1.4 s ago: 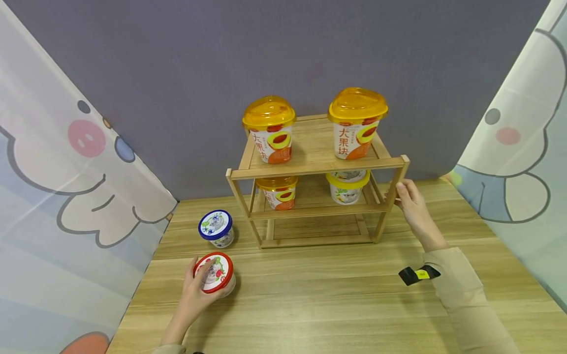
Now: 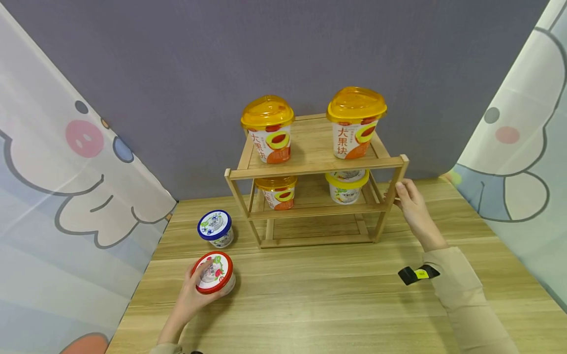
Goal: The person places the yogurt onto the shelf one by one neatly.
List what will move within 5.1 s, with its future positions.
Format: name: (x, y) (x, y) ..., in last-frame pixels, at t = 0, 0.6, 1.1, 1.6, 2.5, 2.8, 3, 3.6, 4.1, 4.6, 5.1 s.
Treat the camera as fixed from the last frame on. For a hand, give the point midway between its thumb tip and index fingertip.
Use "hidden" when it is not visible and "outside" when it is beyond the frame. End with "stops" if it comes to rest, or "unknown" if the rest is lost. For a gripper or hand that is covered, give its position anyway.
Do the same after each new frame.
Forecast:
red-lidded yogurt cup: (214, 274) (215, 275) (215, 273) (223, 266) (262, 241) (271, 240) (275, 240) (288, 240) (300, 243) (312, 241) (326, 237)
left hand: (213, 283) (207, 283) (208, 283) (217, 273) (257, 248) (266, 247) (272, 246) (288, 246) (302, 249) (317, 245) (333, 239)

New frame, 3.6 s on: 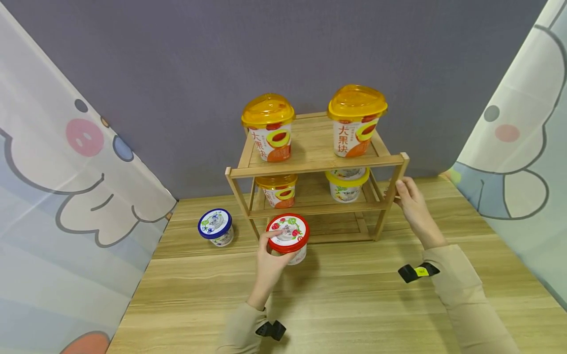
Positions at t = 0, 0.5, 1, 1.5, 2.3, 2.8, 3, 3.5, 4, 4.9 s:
red-lidded yogurt cup: (289, 238) (301, 241) (313, 239) (327, 235) (340, 228) stops
left hand: (289, 244) (303, 247) (318, 243) (334, 237) (345, 229) (346, 225) (346, 222) (346, 221) (349, 227) (345, 228)

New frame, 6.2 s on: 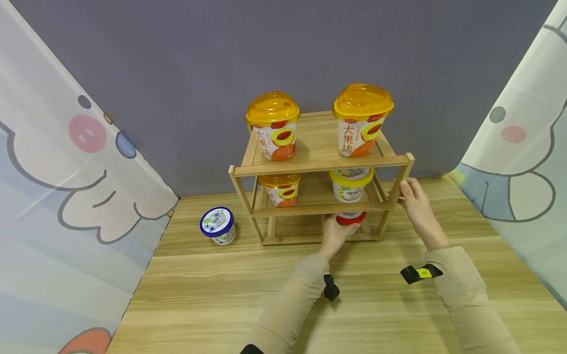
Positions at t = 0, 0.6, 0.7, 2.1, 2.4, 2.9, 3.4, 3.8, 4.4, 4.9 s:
left hand: (356, 216) (355, 215) (355, 216) (341, 235) (338, 244) (322, 256) (294, 257) (274, 257) (241, 245) (225, 232)

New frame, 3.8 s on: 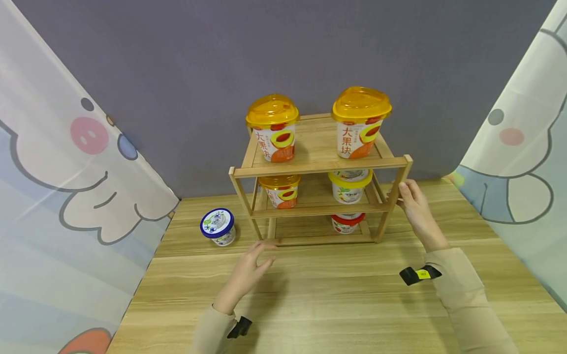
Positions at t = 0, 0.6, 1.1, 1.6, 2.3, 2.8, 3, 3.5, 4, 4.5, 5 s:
left hand: (274, 258) (241, 246) (225, 233) (221, 227) stops

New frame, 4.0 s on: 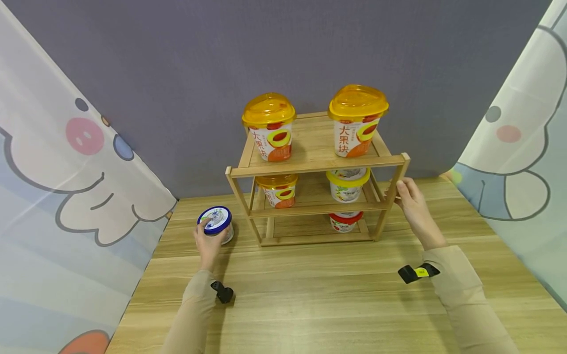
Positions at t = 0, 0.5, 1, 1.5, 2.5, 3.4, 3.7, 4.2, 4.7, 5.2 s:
blue-lidded yogurt cup: (216, 225) (216, 225) (216, 223) (218, 226) (247, 232) (273, 243) (277, 243) (281, 237) (284, 230) (286, 225)
left hand: (214, 227) (214, 228) (216, 227) (218, 232) (250, 243) (276, 254) (281, 252) (284, 243) (285, 232) (284, 222)

